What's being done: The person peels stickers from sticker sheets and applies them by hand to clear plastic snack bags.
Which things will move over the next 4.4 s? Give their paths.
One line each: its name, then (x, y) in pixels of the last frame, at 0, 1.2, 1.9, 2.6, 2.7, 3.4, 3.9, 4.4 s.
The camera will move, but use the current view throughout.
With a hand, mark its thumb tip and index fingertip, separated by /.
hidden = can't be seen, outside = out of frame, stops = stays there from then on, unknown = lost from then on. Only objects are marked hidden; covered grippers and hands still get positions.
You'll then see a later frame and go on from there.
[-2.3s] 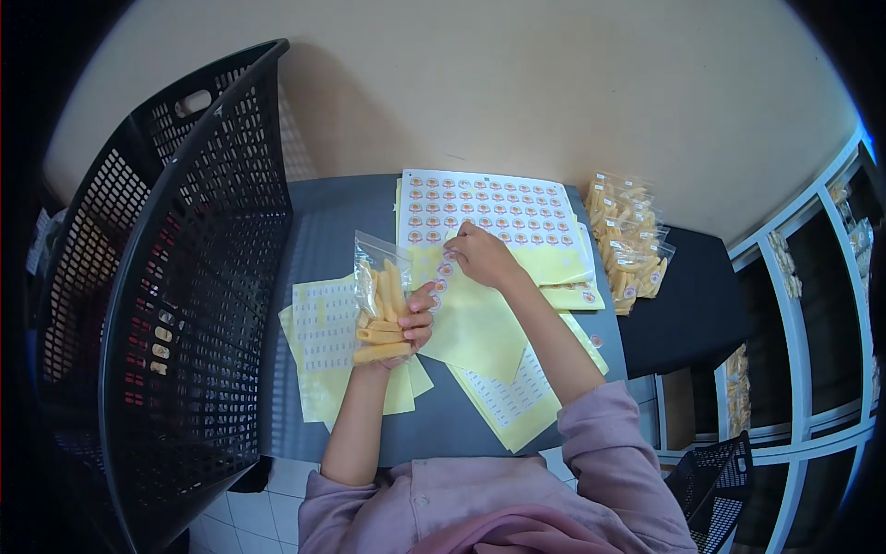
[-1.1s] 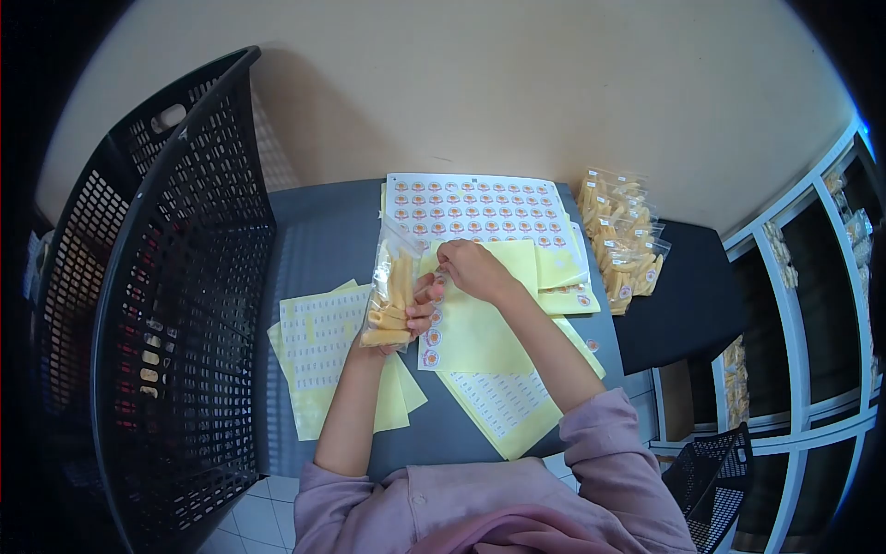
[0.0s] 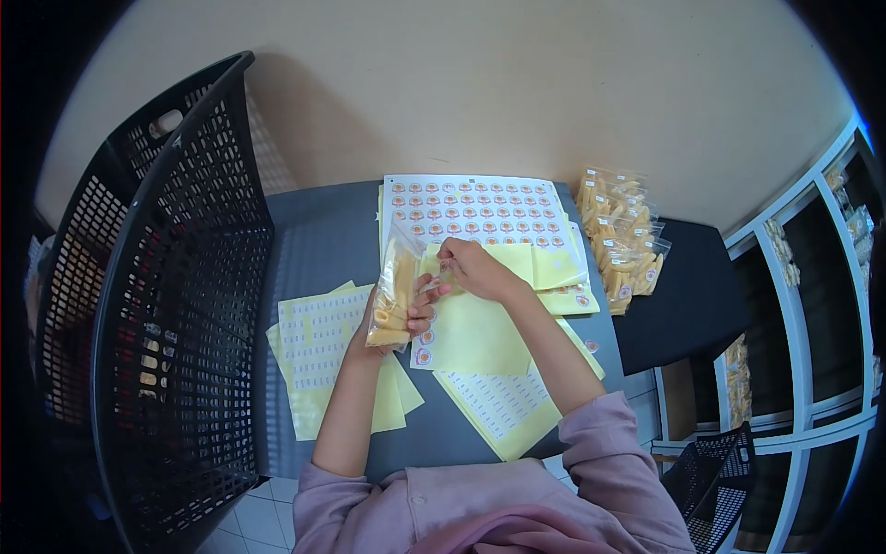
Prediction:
clear bag of yellow snack sticks: (395, 295) (418, 303) (412, 310) (414, 299) (419, 298) (398, 299) (422, 319) (422, 313)
yellow backing sheet with a row of round stickers: (476, 316) (507, 312) stops
round logo sticker: (446, 269) (430, 306) (418, 309) (416, 309) (422, 311) (388, 302) hidden hidden
left hand: (391, 267)/(431, 278) (406, 304)/(402, 275) (401, 312)/(402, 281) (423, 317)/(405, 279) (425, 319)/(406, 279) (392, 298)/(387, 278) (402, 306)/(426, 292) (401, 305)/(427, 293)
right hand: (448, 259)/(446, 257) (440, 295)/(446, 290) (422, 302)/(429, 291) (424, 295)/(444, 238) (423, 296)/(456, 235) (485, 339)/(513, 284) (560, 366)/(571, 348) (540, 372)/(553, 355)

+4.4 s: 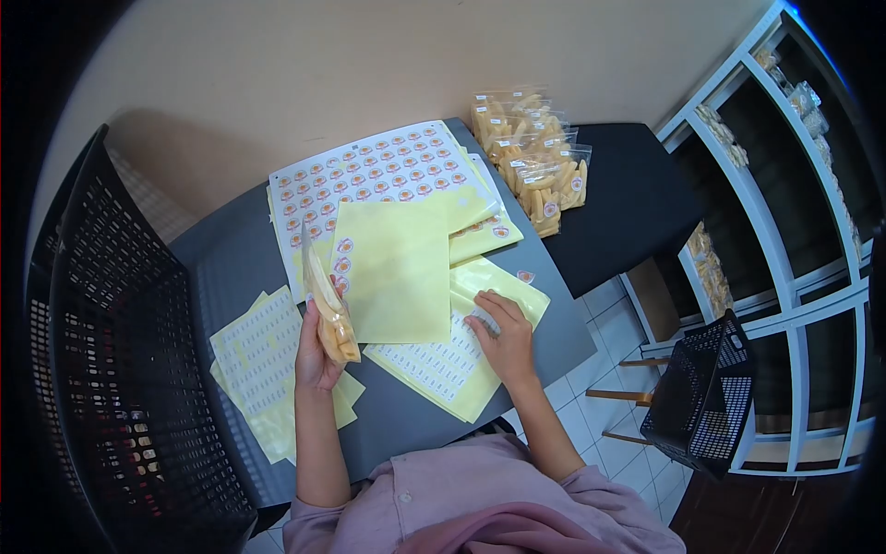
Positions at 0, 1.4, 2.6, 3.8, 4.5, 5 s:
clear bag of yellow snack sticks: (328, 301) (368, 287) (368, 287) (575, 193) stops
left hand: (303, 301)/(329, 279) (383, 327)/(338, 278) (380, 321)/(323, 276) (326, 383)/(290, 349) (316, 443)/(278, 415) outside
right hand: (473, 321)/(481, 300) (346, 298)/(355, 291) (379, 312)/(409, 267) (580, 211)/(586, 198) (599, 190)/(613, 174) unknown

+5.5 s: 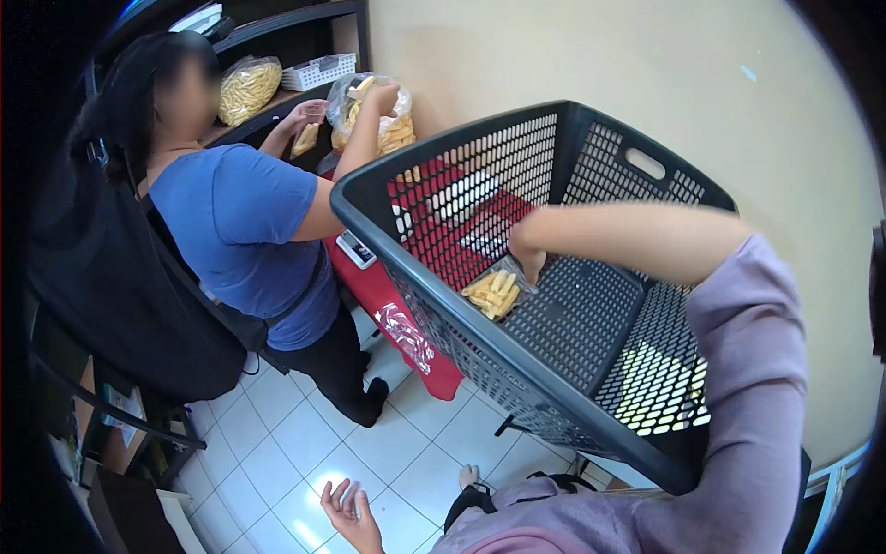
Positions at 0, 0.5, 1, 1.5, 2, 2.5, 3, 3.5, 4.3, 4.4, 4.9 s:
clear bag of yellow snack sticks: (497, 291) (495, 291) (486, 288) (613, 112) (834, 331) (754, 451) (756, 434) (776, 417) (772, 406) stops
left hand: (366, 498)/(330, 483) (345, 452)/(339, 446) (370, 451)/(340, 430) (373, 444)/(362, 433) (490, 470)/(467, 455) (719, 473)/(720, 446) (764, 427)/(764, 411) (782, 401)/(784, 392) (777, 393)/(779, 388) stops
right hand: (531, 290)/(535, 258) (508, 277)/(521, 288) (504, 283)/(514, 285) (636, 110)/(627, 102) (848, 342)/(843, 334) (768, 442)/(767, 445) (782, 427)/(781, 424) (787, 401)/(787, 397) (782, 395)/(783, 393) stops

